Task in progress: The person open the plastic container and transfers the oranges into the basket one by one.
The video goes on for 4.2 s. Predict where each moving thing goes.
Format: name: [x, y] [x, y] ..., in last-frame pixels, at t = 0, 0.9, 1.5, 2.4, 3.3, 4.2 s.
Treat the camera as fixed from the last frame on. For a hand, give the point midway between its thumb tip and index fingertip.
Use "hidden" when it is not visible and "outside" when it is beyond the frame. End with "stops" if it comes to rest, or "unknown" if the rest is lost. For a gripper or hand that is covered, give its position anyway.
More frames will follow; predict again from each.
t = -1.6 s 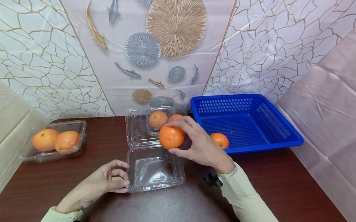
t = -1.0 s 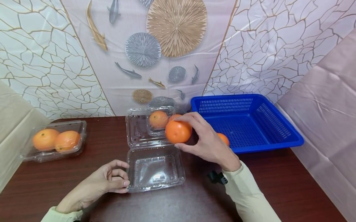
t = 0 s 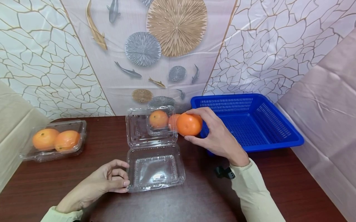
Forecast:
orange: [189, 125] [201, 120] [209, 118] [213, 122] [213, 124] [207, 117]
right hand: [189, 126] [202, 120] [210, 117] [213, 119] [213, 119] [208, 118]

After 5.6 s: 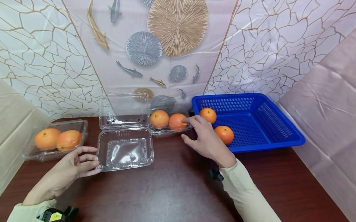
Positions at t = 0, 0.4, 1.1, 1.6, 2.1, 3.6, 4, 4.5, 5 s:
clear plastic clamshell container: [125, 137] [124, 136] [122, 129] [122, 124] [116, 124] stops
clear plastic clamshell container: [169, 122] [169, 122] [169, 122] [169, 122] [169, 122] [170, 123] [169, 125] [163, 125] [164, 128]
orange: [178, 122] [178, 122] [178, 122] [178, 122] [178, 122] [179, 123] [178, 125] [172, 125] [174, 128]
left hand: [102, 155] [100, 153] [99, 151] [105, 146] [109, 148] [165, 133] [163, 135] [158, 134] [158, 138]
right hand: [186, 128] [180, 134] [175, 136] [178, 134] [179, 136] [185, 127] [182, 130] [178, 132] [180, 135]

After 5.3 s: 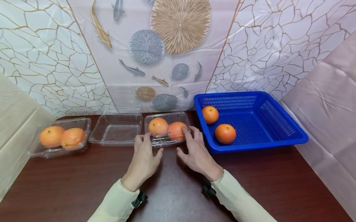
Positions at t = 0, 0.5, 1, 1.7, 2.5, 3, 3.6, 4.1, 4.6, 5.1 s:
clear plastic clamshell container: [167, 129] [167, 138] [165, 141] [165, 144] [165, 144] [165, 145] [167, 147] [166, 149] [164, 149] [163, 148]
orange: [177, 131] [177, 140] [176, 143] [176, 146] [176, 146] [176, 147] [178, 149] [177, 151] [175, 150] [174, 150]
left hand: [160, 140] [153, 149] [150, 151] [152, 151] [151, 150] [152, 150] [152, 153] [150, 154] stops
right hand: [183, 137] [183, 146] stops

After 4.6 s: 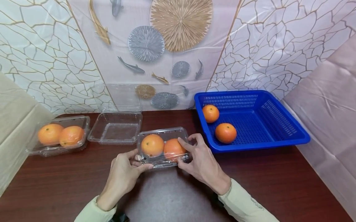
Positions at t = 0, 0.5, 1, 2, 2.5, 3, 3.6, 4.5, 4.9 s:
clear plastic clamshell container: [164, 148] [163, 147] [164, 148] [166, 145] [166, 145] stops
left hand: [150, 156] [149, 154] [145, 149] [148, 150] [148, 156] [148, 158] stops
right hand: [182, 149] [182, 148] [183, 147] [184, 140] [189, 137] [193, 132] [189, 136] [174, 149] [172, 150]

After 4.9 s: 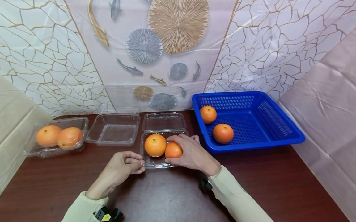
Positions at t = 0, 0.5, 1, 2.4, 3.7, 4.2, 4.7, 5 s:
orange: [175, 151] [174, 151] [175, 149] [176, 143] [184, 137] [190, 133] [199, 127] [206, 125]
right hand: [170, 150] [170, 152] [170, 149] [170, 144] [178, 138] [184, 133] [194, 127] [200, 123]

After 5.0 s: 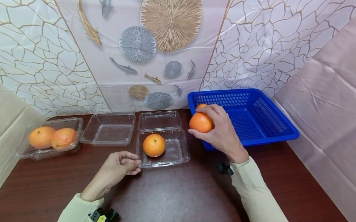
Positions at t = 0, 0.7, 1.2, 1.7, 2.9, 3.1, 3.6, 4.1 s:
orange: [201, 123] [212, 121] [212, 124] [213, 129] [215, 126] stops
right hand: [196, 122] [208, 118] [209, 121] [211, 124] [189, 131] [183, 135] [170, 143] [163, 144]

